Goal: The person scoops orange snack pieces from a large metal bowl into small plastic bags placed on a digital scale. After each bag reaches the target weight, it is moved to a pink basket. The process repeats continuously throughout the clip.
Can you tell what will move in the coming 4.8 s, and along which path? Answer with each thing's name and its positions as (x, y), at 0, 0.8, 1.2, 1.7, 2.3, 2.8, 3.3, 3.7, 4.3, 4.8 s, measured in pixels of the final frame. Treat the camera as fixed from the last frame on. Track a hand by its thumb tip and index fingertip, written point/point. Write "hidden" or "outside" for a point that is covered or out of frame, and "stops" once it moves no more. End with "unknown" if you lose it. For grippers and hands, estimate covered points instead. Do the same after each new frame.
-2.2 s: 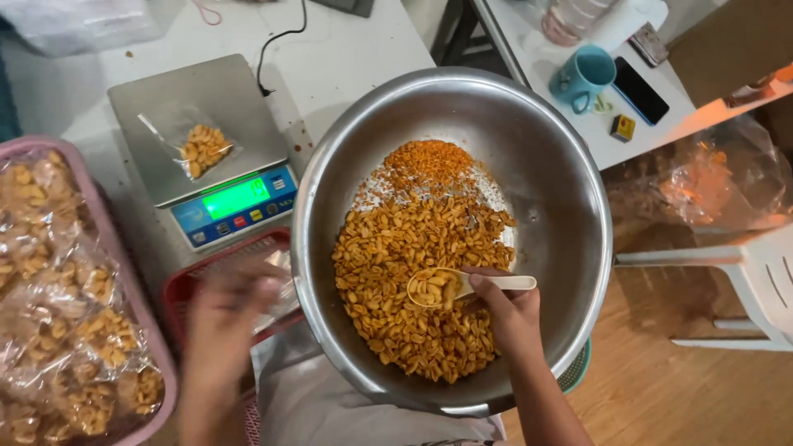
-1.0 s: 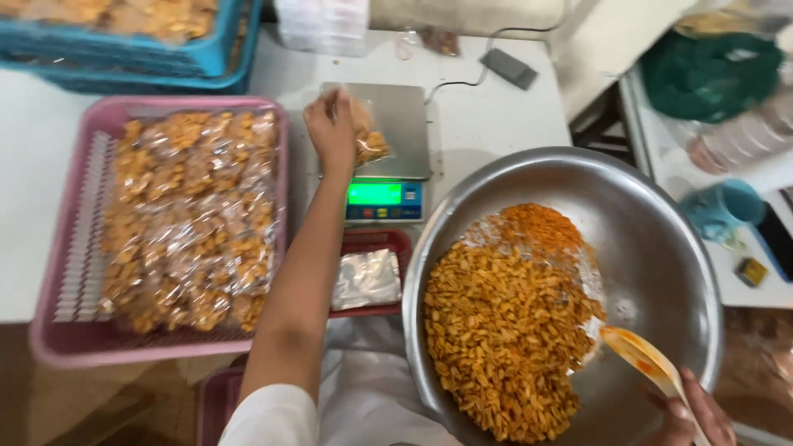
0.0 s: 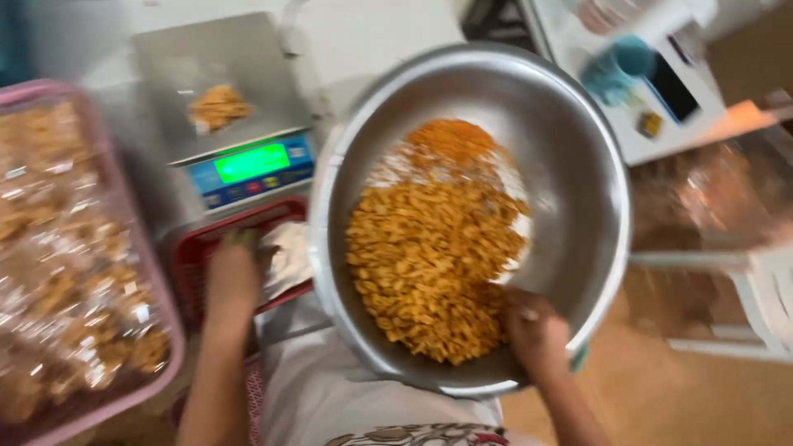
cream plastic scoop: (511, 305) (485, 261) (463, 283) (579, 250) (521, 258) (441, 241) (471, 244) (529, 248) (477, 248) (496, 275)
small clear snack bag: (216, 102) (216, 102) (216, 102) (217, 108) (394, 247) (425, 302) (396, 253) (119, 69) hidden hidden
small clear snack bag: hidden (388, 302) (396, 262) (174, 85) (222, 103) stops
left hand: (273, 252)/(265, 236) (391, 308)/(398, 299) (404, 275)/(417, 232) (163, 67)/(161, 62) (390, 241)/(400, 225) (415, 262)/(443, 264) (373, 209)/(391, 210) (91, 72)/(66, 76) (198, 236)/(160, 227) (245, 247)/(232, 248)
right hand: (516, 302)/(519, 294) (498, 256)/(487, 247) (481, 329)/(474, 300) (585, 274)/(599, 248) (528, 266)/(526, 254) (451, 239)/(444, 223) (479, 238)/(473, 231) (532, 240)/(525, 225) (472, 260)/(475, 235) (508, 281)/(501, 265)

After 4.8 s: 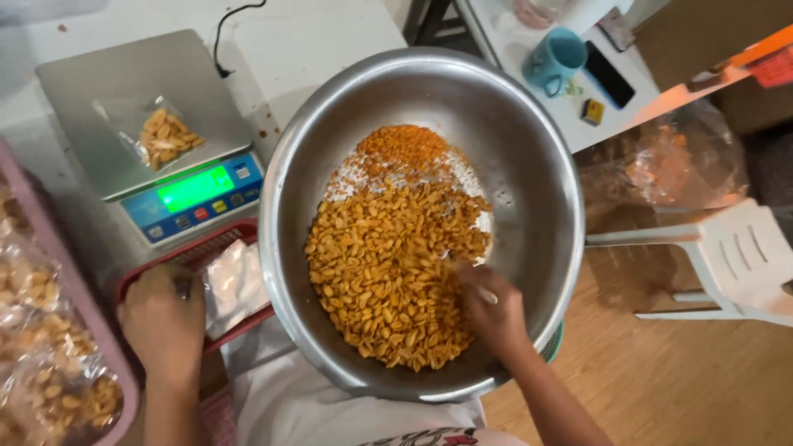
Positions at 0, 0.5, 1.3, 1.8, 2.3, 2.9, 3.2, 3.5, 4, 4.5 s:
cream plastic scoop: (456, 275) (433, 278) (430, 279) (547, 240) (521, 200) (432, 290) (423, 300) (415, 274) (371, 308) (509, 246)
small clear snack bag: (159, 133) (159, 133) (159, 133) (156, 125) outside hidden hidden hidden hidden hidden
small clear snack bag: hidden (153, 307) (345, 272) (86, 106) (139, 128) (139, 128) (139, 128) (139, 128) (139, 128) (170, 133)
small clear snack bag: hidden hidden hidden hidden hidden hidden (167, 283) (294, 320) (339, 290) (135, 106)
left hand: (194, 279)/(180, 281) (148, 298)/(120, 283) (364, 286)/(369, 240) (97, 95)/(92, 96) outside (202, 284)/(204, 272) (163, 293)/(153, 289) (279, 319)/(295, 311) (347, 307)/(351, 256) (129, 110)/(134, 106)
right hand: (468, 279)/(460, 265) (442, 267)/(434, 264) (453, 289)/(453, 278) (565, 256)/(551, 237) (522, 213)/(516, 189) (437, 298)/(427, 280) (430, 291)/(422, 287) (424, 266)/(416, 259) (386, 319)/(371, 301) (524, 270)/(531, 248)

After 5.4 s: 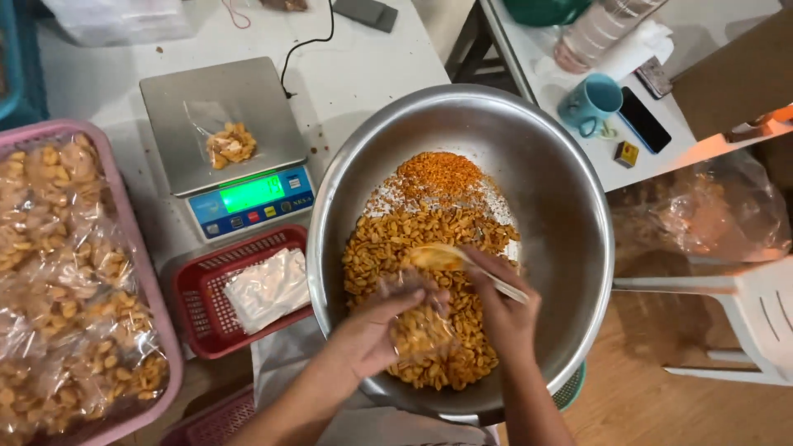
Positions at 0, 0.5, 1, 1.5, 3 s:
cream plastic scoop: (463, 264) (470, 280) (500, 269) (396, 267) (460, 296)
small clear snack bag: (421, 325) (255, 136) outside hidden hidden
left hand: (419, 293)/(433, 287) (255, 141)/(221, 124) outside (219, 268)/(203, 247) (404, 290)/(417, 250)
right hand: (473, 272)/(469, 255) (478, 277)/(470, 271) (503, 259)/(498, 255) (409, 286)/(394, 270) (465, 325)/(471, 304)

